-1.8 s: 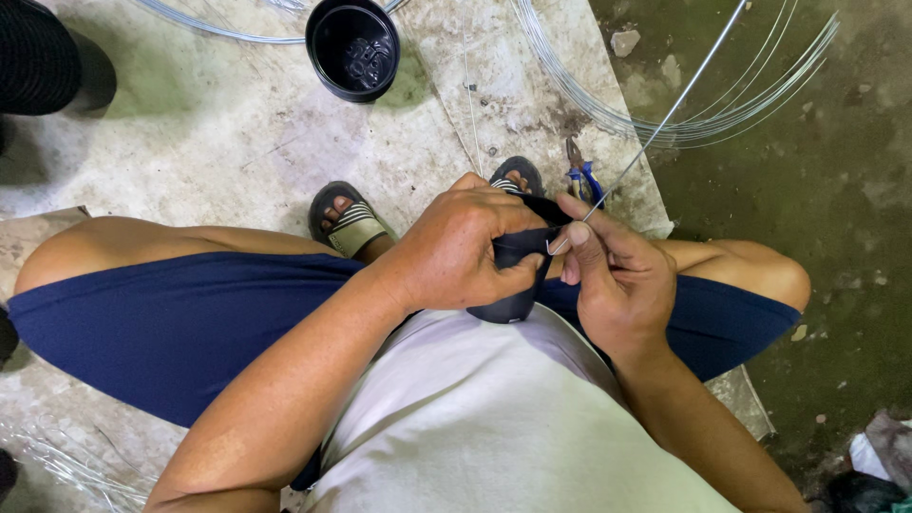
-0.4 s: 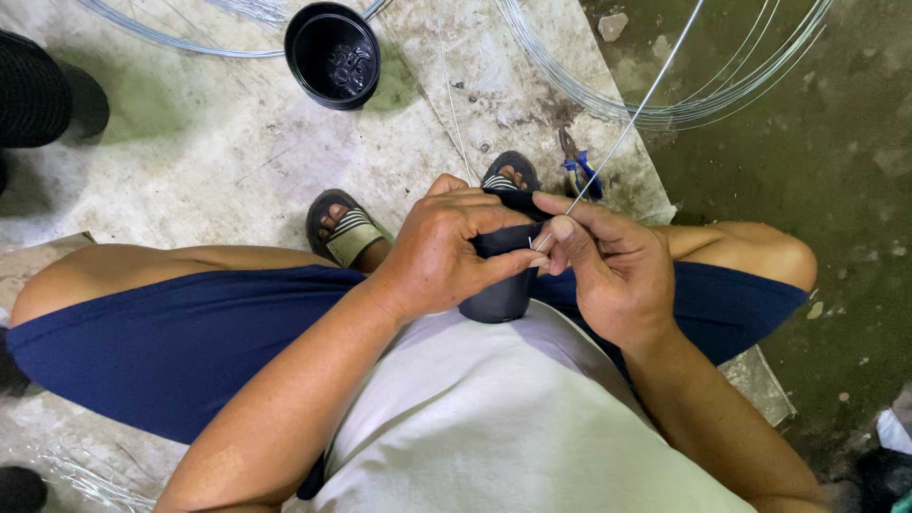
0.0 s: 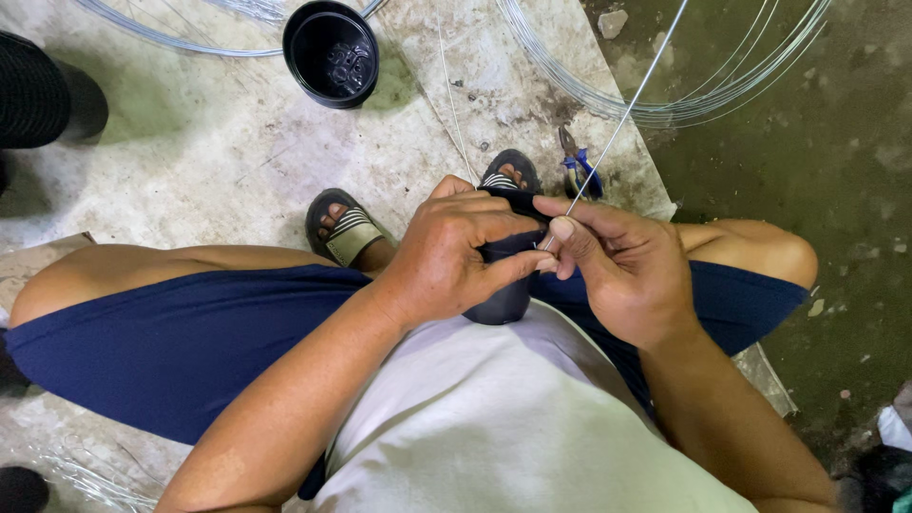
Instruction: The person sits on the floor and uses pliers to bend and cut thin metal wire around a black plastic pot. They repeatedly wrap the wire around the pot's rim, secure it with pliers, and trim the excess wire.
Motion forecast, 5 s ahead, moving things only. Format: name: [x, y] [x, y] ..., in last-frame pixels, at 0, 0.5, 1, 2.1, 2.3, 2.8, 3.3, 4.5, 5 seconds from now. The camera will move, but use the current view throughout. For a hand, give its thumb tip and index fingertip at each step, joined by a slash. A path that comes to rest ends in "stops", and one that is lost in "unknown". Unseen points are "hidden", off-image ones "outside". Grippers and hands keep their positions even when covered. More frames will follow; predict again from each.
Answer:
black plastic pot: [506, 264] [506, 264] [515, 255] [532, 210] [532, 216] stops
blue-handled pliers: [577, 164] [577, 164] [577, 164] [570, 159] [568, 169] [625, 95] [652, 236] [616, 216] [610, 227]
thin metal wire strand: [628, 111] [633, 119] [661, 117] [751, 269] [670, 210] [695, 332] [670, 364] [710, 346] [704, 286]
thin metal wire strand: [449, 93] [461, 94] [478, 93] [491, 104] [493, 106] [489, 50] [496, 57] [507, 39] [500, 44]
left hand: [550, 272]/[541, 235] [544, 278]/[541, 250] [548, 266]/[525, 221] [543, 263]/[524, 259] [541, 265]/[522, 260] [547, 284]/[521, 279] [546, 295]/[515, 288] [544, 293]/[523, 265] [545, 285]/[506, 278]
right hand: [561, 229]/[543, 207] [563, 231]/[547, 229] [578, 224]/[565, 228] [570, 183]/[599, 160] [573, 179]/[594, 160] [628, 123]/[647, 102] [718, 242]/[702, 216] [688, 181]/[673, 171] [666, 183]/[710, 185]

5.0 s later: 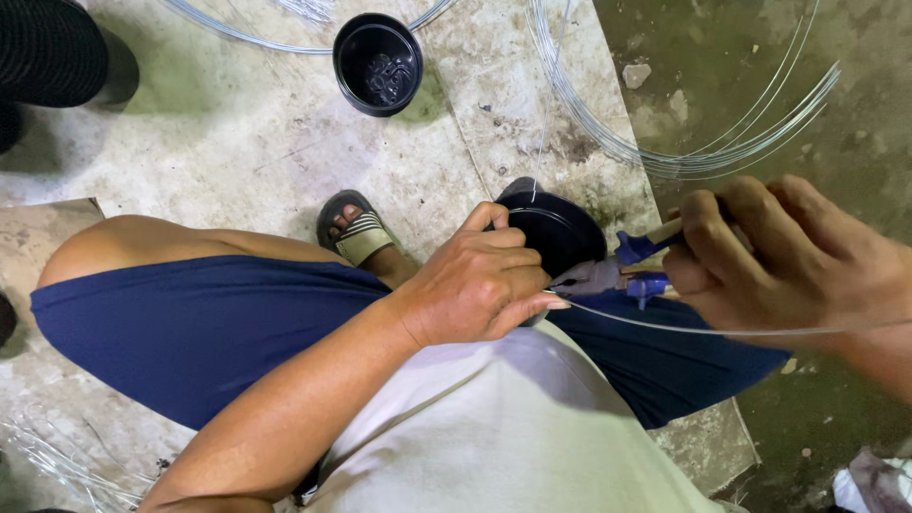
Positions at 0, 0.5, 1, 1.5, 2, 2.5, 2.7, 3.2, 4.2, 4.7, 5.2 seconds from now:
black plastic pot: [551, 245] [547, 250] [559, 251] [569, 264] [559, 270] [554, 271] [551, 274] [534, 268] [559, 257] stops
blue-handled pliers: [630, 266] [658, 230] [649, 252] [639, 262] [624, 258] [623, 257] [625, 253] [641, 259] [650, 284] [650, 286] [649, 276]
thin metal wire strand: [712, 332] [732, 364] [637, 152] [613, 150] [637, 153] [642, 168] [667, 154] [766, 203] [737, 325] [746, 357] [745, 373]
thin metal wire strand: [553, 86] [542, 96] [550, 94] [563, 99] [553, 100] [547, 96] [540, 93] [524, 95] [536, 109] [530, 108] [527, 107]
left hand: [563, 312]/[524, 301] [564, 315]/[551, 276] [571, 288]/[570, 247] [580, 282]/[572, 258] [579, 279]/[566, 263] [571, 277]/[558, 253] [558, 239]/[555, 235] [527, 194]/[553, 196] [582, 329]/[600, 263] [586, 333]/[592, 277] [596, 326]/[582, 277]
right hand: [685, 233]/[726, 241] [720, 230]/[714, 209] [711, 267]/[707, 223] [716, 277]/[729, 226] [696, 277]/[701, 241] [703, 258]/[714, 234] [709, 246]/[712, 212] [693, 261]/[696, 232] [706, 291]/[713, 260] [715, 293]/[711, 256] [706, 295]/[705, 252]

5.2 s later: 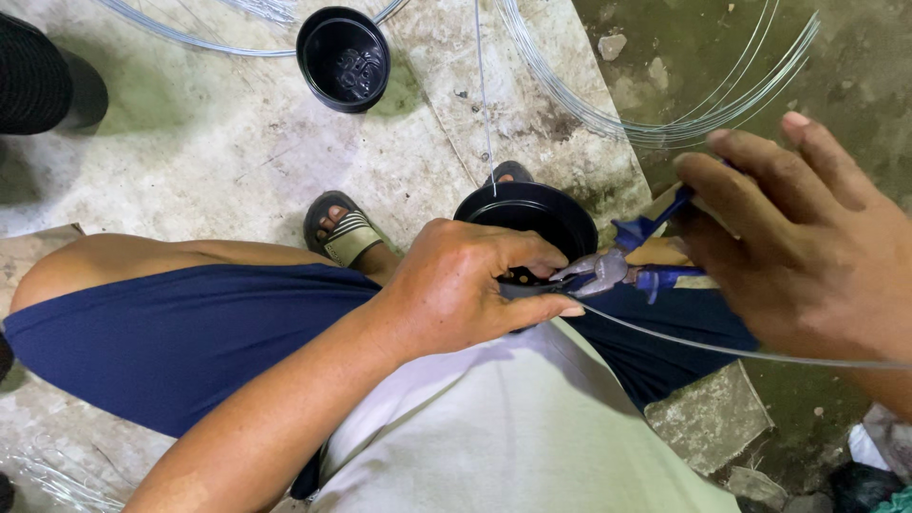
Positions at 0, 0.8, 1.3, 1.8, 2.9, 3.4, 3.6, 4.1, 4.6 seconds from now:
thin metal wire strand: [734, 352] [745, 294] [744, 269] [742, 297] [738, 195] [736, 222] [736, 197] [723, 151] [712, 162]
thin metal wire strand: [482, 93] [472, 93] [470, 93] [462, 92] [463, 97] [462, 99] [459, 99] [462, 98] [479, 91]
left hand: [577, 315]/[560, 266] [576, 313]/[553, 267] [579, 310]/[551, 266] [569, 312]/[544, 262] [556, 313]/[543, 266] [553, 312]/[539, 271] [555, 310]/[541, 269] [556, 308]/[541, 273] [550, 309]/[537, 263]
right hand: [695, 271]/[690, 226] [694, 269]/[689, 226] [707, 268]/[692, 217] [704, 271]/[678, 217] [695, 260]/[685, 218] [699, 251]/[681, 221] [689, 247]/[675, 214] [682, 247]/[681, 211] [687, 232]/[679, 194]

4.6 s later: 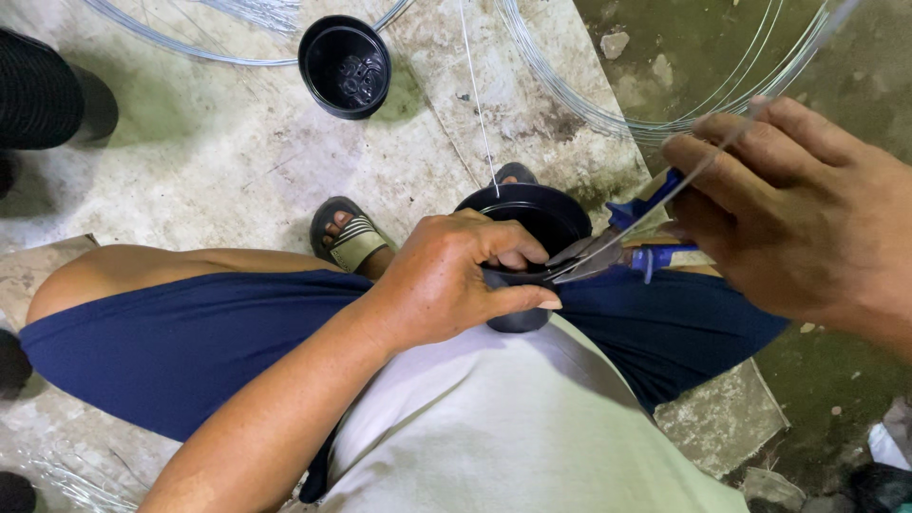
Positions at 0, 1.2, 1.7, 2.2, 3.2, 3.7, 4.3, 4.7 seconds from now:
black plastic pot: [527, 249] [543, 266] [544, 269] [547, 269] [545, 273] [540, 273] [540, 273] [539, 263]
blue-handled pliers: [631, 239] [615, 242] [615, 241] [611, 240] [611, 245] [608, 239] [611, 234] [651, 184]
thin metal wire strand: [710, 157] [564, 129] [564, 128] [557, 127] [563, 130] [563, 126] [553, 125] [542, 209]
thin metal wire strand: [475, 93] [487, 94] [490, 91] [494, 93] [515, 99] [513, 107] hidden hidden
left hand: [550, 308]/[537, 263] [562, 262]/[574, 230] [565, 261]/[569, 233] [562, 255]/[568, 237] [575, 263]/[560, 244] [579, 256]/[565, 247] [577, 257]/[555, 255] [541, 289]/[544, 263]
right hand: [688, 228]/[680, 190] [697, 224]/[683, 186] [690, 227]/[671, 185] [683, 227]/[675, 192] [686, 236]/[665, 192] [676, 230]/[676, 189] [689, 220]/[677, 183] [722, 189]/[705, 157]

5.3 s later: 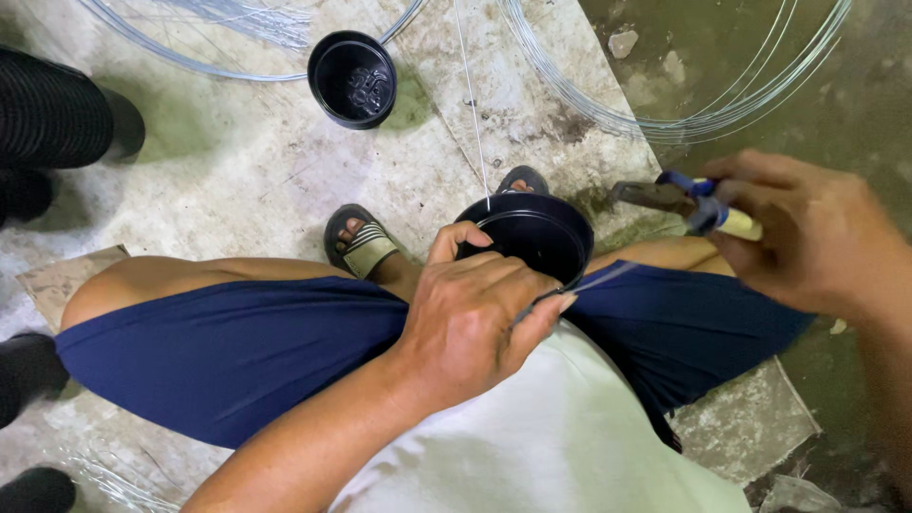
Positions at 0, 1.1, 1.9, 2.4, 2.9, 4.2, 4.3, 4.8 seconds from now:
black plastic pot: [530, 245] [511, 246] [504, 247] [509, 251] [511, 252] [538, 269] [541, 272] [476, 203]
blue-handled pliers: [687, 204] [670, 276] [657, 266] [656, 273] [659, 273] [610, 241] [607, 248] [657, 134]
thin metal wire strand: [591, 282] [696, 354] [686, 274] [685, 249] [692, 256] [511, 96] [477, 91] [341, 62]
thin metal wire strand: [472, 100] [459, 118] [439, 122] [449, 123] [454, 125] [632, 53] [646, 54] outside
left hand: [562, 306]/[548, 293] [549, 326]/[532, 299] [546, 319]/[528, 298] [550, 323]/[532, 310] [554, 323]/[534, 313] [528, 277]/[521, 284] [525, 274]/[521, 285] [386, 134]/[432, 132]
right hand: [724, 236]/[719, 194] [727, 266]/[730, 239] [727, 268]/[706, 242] [719, 266]/[696, 236] [724, 263]/[723, 234] [584, 283]/[592, 261] [580, 289]/[591, 261] [624, 158]/[603, 157]

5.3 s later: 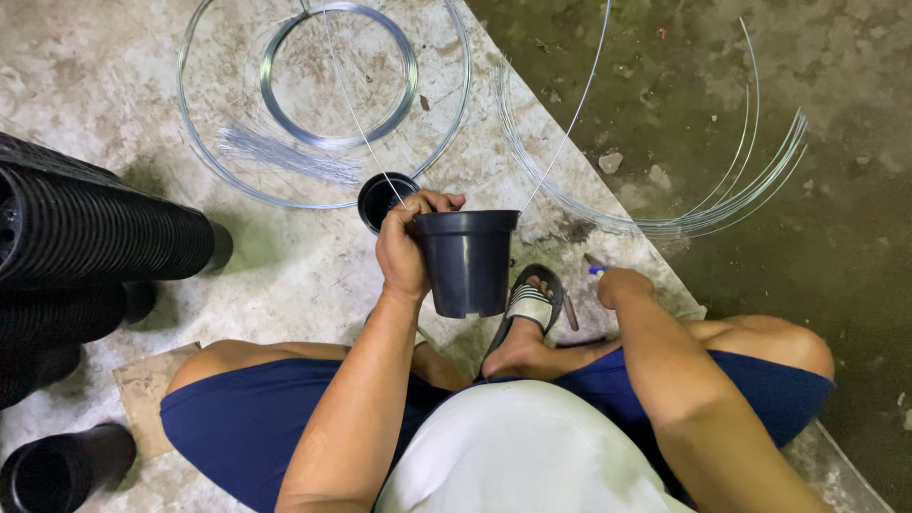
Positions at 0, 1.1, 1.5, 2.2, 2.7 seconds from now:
black plastic pot: [466, 261] [487, 239] [488, 241] [488, 247] [486, 252]
blue-handled pliers: [598, 269] [592, 294] stops
thin metal wire strand: [349, 107] [409, 175] [410, 165] [426, 162] [449, 137]
thin metal wire strand: [581, 103] [625, 161] [637, 177] [641, 180] hidden
left hand: [406, 207]/[428, 221] [425, 199]/[430, 185] [422, 207]/[421, 188] [420, 201]/[419, 179] [428, 169]/[425, 142]
right hand: [610, 290]/[613, 288] [573, 195]/[564, 185] [588, 207]/[591, 186] [604, 201]/[600, 181] [637, 168]/[633, 142]

